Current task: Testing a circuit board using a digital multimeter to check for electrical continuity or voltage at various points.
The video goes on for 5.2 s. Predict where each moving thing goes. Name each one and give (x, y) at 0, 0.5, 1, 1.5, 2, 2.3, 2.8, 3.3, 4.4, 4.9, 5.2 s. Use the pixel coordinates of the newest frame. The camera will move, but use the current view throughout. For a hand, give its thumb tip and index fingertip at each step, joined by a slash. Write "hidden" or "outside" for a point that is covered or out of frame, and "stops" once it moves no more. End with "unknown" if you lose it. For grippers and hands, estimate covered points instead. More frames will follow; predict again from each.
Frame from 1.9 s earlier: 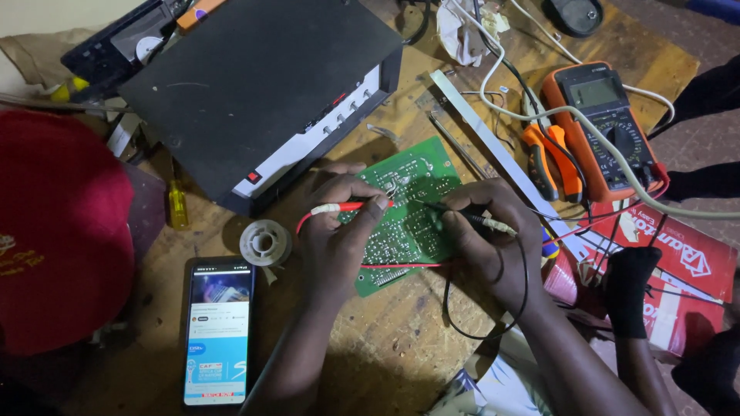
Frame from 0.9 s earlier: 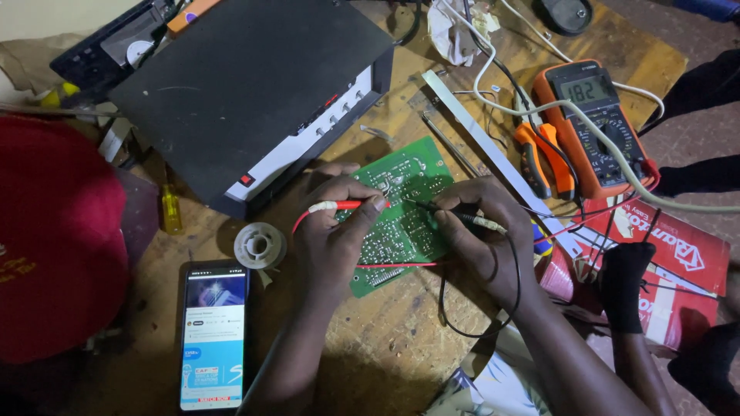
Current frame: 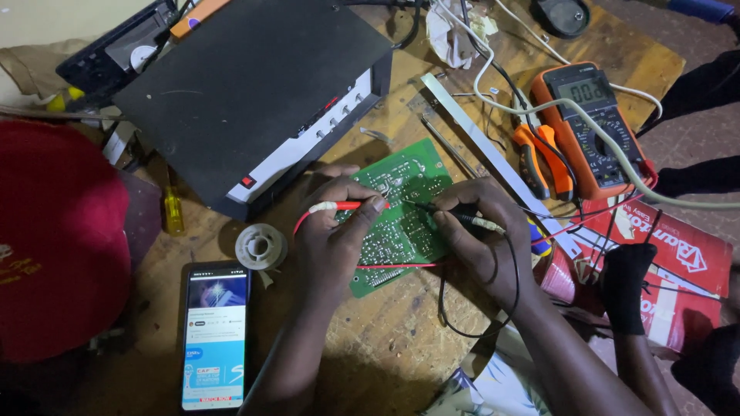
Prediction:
right hand: (437, 211)/(441, 204) (437, 212)/(439, 202) (437, 208)/(440, 200) (435, 214)/(438, 202) (438, 210)/(443, 200) (436, 211)/(439, 200) (425, 209)/(431, 202) (427, 208)/(427, 199) (423, 208)/(426, 198) (424, 207)/(427, 198) (431, 205)/(434, 196)

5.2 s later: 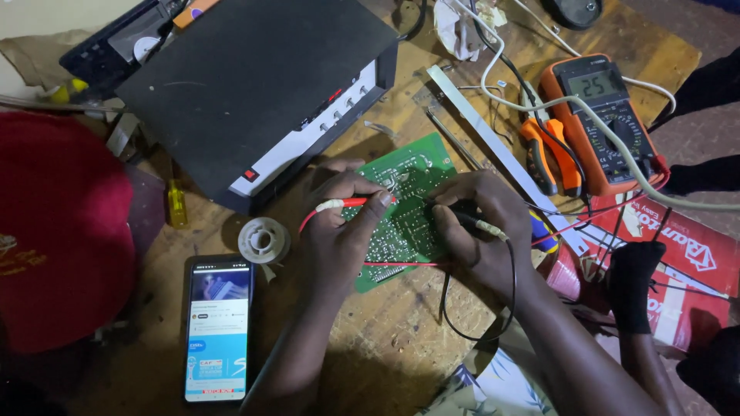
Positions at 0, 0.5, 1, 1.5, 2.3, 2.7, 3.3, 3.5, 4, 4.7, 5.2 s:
red multimeter probe: (354, 202) (351, 202) (355, 201) (358, 211) (369, 213) (370, 212) (367, 211) (367, 210) (362, 210) (362, 205) (361, 203)
black multimeter probe: (465, 218) (463, 217) (463, 249) (462, 241) (466, 241) (467, 239) (469, 238) (469, 238) (469, 239) (470, 233) (473, 231)
left hand: (387, 194)/(383, 196) (387, 195)/(383, 198) (392, 197)/(385, 196) (398, 204)/(391, 209) (402, 210)/(398, 210) (402, 211)/(398, 211) (400, 208)/(397, 210) (400, 210)/(395, 212) (398, 208)/(392, 212) (396, 203)/(397, 198) (394, 206)/(394, 197)
right hand: (435, 204)/(439, 195) (434, 201)/(436, 196) (427, 240)/(429, 230) (432, 230)/(436, 217) (434, 228)/(439, 223) (435, 225)/(440, 218) (436, 223)/(439, 217) (436, 222)/(440, 214) (434, 222)/(438, 214) (435, 223)/(438, 216) (442, 221)/(444, 211)

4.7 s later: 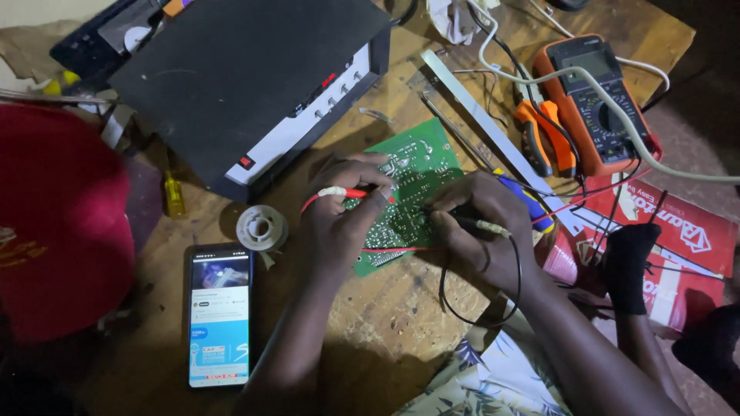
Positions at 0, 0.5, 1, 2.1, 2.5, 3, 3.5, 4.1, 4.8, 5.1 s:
red multimeter probe: (356, 194) (355, 193) (351, 187) (275, 181) (304, 183) (329, 182) (341, 191) stops
black multimeter probe: (465, 220) (468, 217) (492, 242) (506, 201) (514, 202) (474, 225) (448, 235) stops
green circuit board: (401, 198) (401, 198) (401, 198) (396, 193) (410, 181) (420, 180) stops
left hand: (390, 191)/(391, 187) (388, 195)/(388, 186) (385, 189)/(385, 182) (307, 159)/(306, 158) (328, 164)/(321, 149) (361, 187)/(350, 157) (385, 198)/(379, 181) (380, 197)/(374, 180) (380, 191)/(373, 183) (381, 190)/(374, 182)
right hand: (430, 211)/(433, 203) (437, 208)/(439, 199) (458, 229)/(458, 212) (458, 209)/(471, 181) (469, 221)/(484, 188) (444, 209)/(420, 195) (422, 225)/(419, 212) stops

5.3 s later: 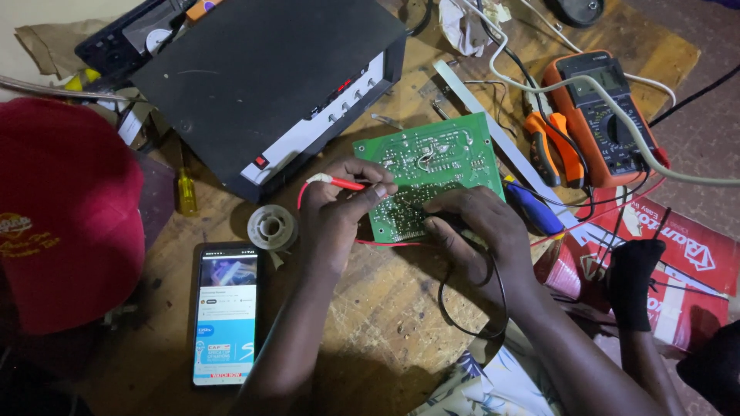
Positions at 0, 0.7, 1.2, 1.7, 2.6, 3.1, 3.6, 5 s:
black multimeter probe: (456, 228) (459, 226) (461, 225) (460, 224) (464, 231) (463, 230) (467, 233) (421, 285)
right hand: (427, 219)/(424, 206) (427, 220)/(426, 204) (431, 214)/(428, 199) (429, 215)/(426, 200) (434, 221)/(429, 213) (430, 222)/(426, 213) (433, 221)/(427, 216) (400, 297)/(402, 294)

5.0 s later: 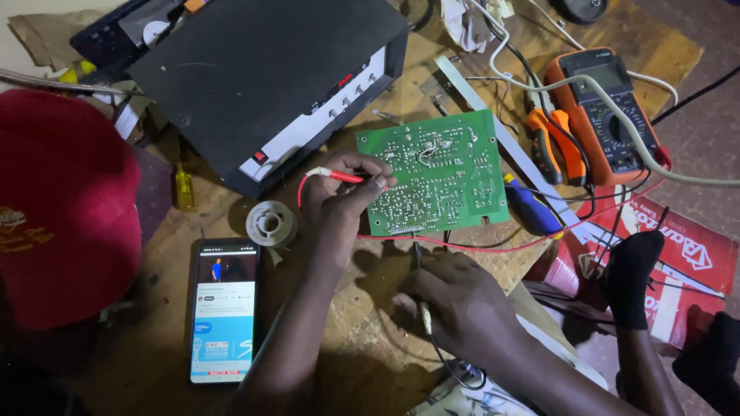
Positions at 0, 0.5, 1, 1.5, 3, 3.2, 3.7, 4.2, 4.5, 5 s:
black multimeter probe: (421, 283) (429, 279) (428, 277) (427, 276) (449, 269) (450, 269) (461, 264) (485, 134) (409, 74) (377, 68)
green circuit board: (430, 176) (430, 176) (430, 176) (430, 176) (430, 176) (430, 176) (430, 176) (422, 169) (414, 175) (427, 166)
left hand: (383, 179)/(383, 172) (384, 180)/(383, 172) (382, 179)/(382, 171) (382, 179)/(382, 171) (383, 177)/(382, 170) (384, 176)/(383, 170) (382, 176)/(383, 168) (368, 190)/(371, 168) (368, 188)/(378, 170) (368, 184)/(381, 168)
right hand: (399, 296)/(402, 293) (405, 289)/(419, 287) (405, 286)/(419, 284) (402, 283)/(417, 285) (423, 276)/(431, 276) (428, 270)/(432, 276) (436, 262)/(427, 262) (450, 122)/(440, 100) (386, 85)/(378, 75) (381, 85)/(378, 69)

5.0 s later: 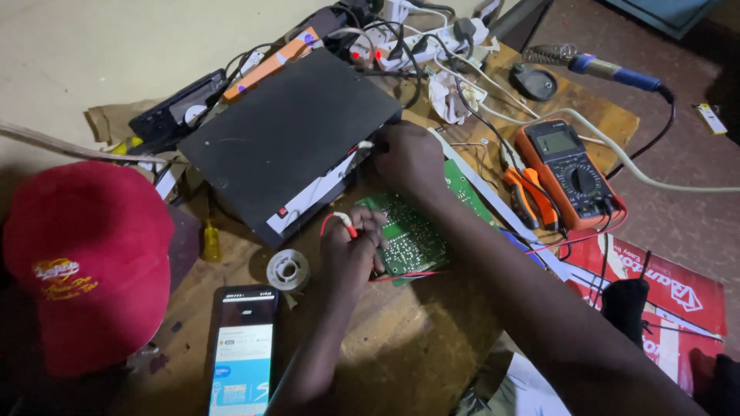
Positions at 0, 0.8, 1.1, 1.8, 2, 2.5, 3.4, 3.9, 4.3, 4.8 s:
black multimeter probe: (377, 141) (365, 153) (366, 155) (367, 156) (367, 157) (366, 157) (368, 154) (368, 155) (433, 185) (493, 249)
left hand: (373, 236)/(384, 222) (376, 235)/(382, 223) (376, 237)/(383, 224) (376, 238)/(387, 223) (376, 238)/(386, 224) (377, 240)/(388, 224) (374, 235)/(384, 221) (375, 236)/(386, 224) (378, 237)/(385, 223) (366, 225)/(371, 209)
right hand: (381, 155)/(378, 142) (376, 155)/(382, 152) (371, 151)/(379, 152) (376, 153)/(379, 151) (379, 153)/(382, 151) (374, 154)/(382, 152) (374, 160)/(383, 158) (373, 160)/(381, 152) (407, 184)/(407, 174) (477, 238)/(463, 222)

